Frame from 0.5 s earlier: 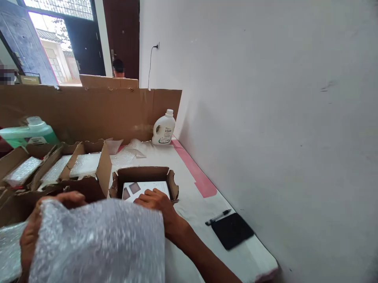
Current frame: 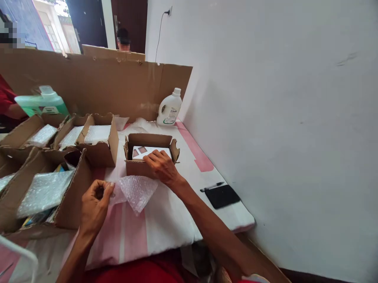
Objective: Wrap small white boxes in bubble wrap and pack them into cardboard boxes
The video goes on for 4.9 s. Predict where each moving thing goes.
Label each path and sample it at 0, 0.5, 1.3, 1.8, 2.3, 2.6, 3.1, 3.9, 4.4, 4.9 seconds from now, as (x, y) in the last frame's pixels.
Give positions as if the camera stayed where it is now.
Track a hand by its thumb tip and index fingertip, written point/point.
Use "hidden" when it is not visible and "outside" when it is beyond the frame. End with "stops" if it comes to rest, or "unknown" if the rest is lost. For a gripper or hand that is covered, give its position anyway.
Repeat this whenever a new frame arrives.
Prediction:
bubble wrap sheet: (133, 191) (130, 195) (148, 210) (146, 227) (143, 223) (148, 215) (149, 222) (143, 221) (146, 218) (145, 216)
left hand: (113, 183)/(109, 191) (118, 209)/(109, 215) (123, 212)/(121, 212) (119, 191)/(124, 195) (128, 213)/(123, 195) (138, 220)/(139, 199) (137, 221)/(132, 197) (121, 254)/(128, 223) (120, 237)/(120, 235) (124, 224)/(118, 209)
right hand: (146, 163)/(144, 162) (143, 194)/(140, 192) (173, 194)/(170, 199) (165, 187)/(164, 191) (158, 206)/(163, 191) (119, 229)/(130, 196) (157, 214)/(161, 190) (171, 229)/(161, 220) (175, 227)/(172, 232) (171, 218)/(171, 229)

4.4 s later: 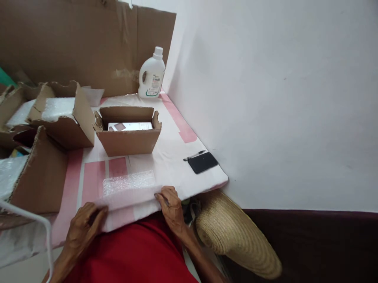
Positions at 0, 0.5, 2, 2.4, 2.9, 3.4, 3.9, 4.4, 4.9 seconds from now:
bubble wrap sheet: (130, 191) (129, 190) (133, 190) (138, 191) (137, 189) (134, 187) (136, 184) (125, 119) (127, 121)
left hand: (104, 212)/(105, 210) (107, 200)/(99, 188) (121, 214)/(129, 209) (123, 213)/(126, 201) (130, 186)/(127, 190) (134, 208)/(141, 192) (128, 187)/(136, 177) (121, 127)/(126, 125) (118, 129)/(122, 128)
right hand: (158, 194)/(156, 199) (154, 187)/(156, 196) (129, 212)/(128, 209) (147, 205)/(144, 208) (148, 190)/(147, 195) (139, 199)/(142, 183) (144, 188)/(136, 182) (131, 127)/(128, 128) (142, 120)/(140, 122)

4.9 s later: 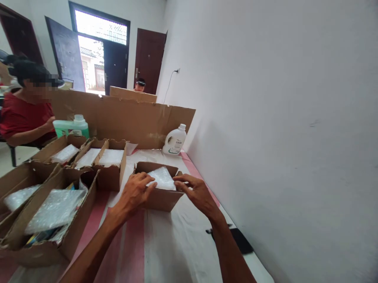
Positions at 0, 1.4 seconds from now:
open cardboard box with white box inside: (158, 188) (162, 206)
bubble wrap sheet: (162, 178) (163, 202)
left hand: (154, 183)/(156, 182) (145, 269)/(124, 224)
right hand: (174, 181)/(171, 181) (194, 220)/(188, 205)

